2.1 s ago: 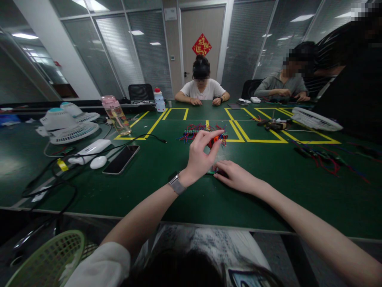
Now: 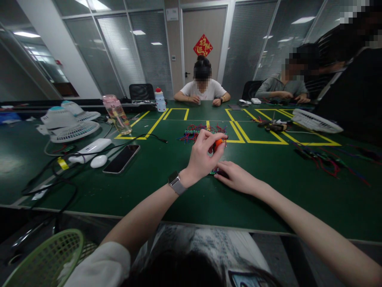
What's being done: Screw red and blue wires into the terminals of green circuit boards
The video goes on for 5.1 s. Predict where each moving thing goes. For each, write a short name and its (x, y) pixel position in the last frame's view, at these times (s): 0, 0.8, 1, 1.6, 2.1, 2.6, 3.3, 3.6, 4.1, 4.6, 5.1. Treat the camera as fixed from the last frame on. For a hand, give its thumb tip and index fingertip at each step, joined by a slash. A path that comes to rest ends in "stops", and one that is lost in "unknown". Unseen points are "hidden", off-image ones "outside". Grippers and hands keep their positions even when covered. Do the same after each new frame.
left hand: (223, 144)/(226, 138) (224, 144)/(225, 143) (224, 143)/(225, 144) (215, 140)/(225, 133) (222, 142)/(226, 137) (214, 139)/(225, 134) (227, 144)/(226, 140) (218, 140)/(227, 137) (219, 139)/(224, 134) (215, 139)/(224, 136) (220, 139)/(226, 135)

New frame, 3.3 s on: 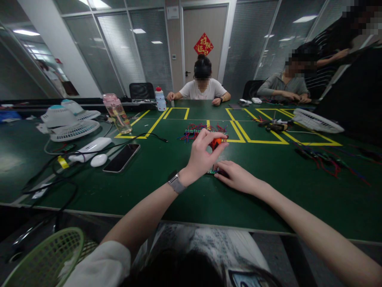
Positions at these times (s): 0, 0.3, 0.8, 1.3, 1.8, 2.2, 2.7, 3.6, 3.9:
left hand: (228, 143)/(226, 139) (219, 140)/(227, 137) (219, 139)/(224, 133) (215, 138)/(225, 135) (220, 139)/(226, 134) (222, 141)/(226, 139) (218, 139)/(226, 134) (217, 138)/(223, 132) (220, 139)/(223, 137)

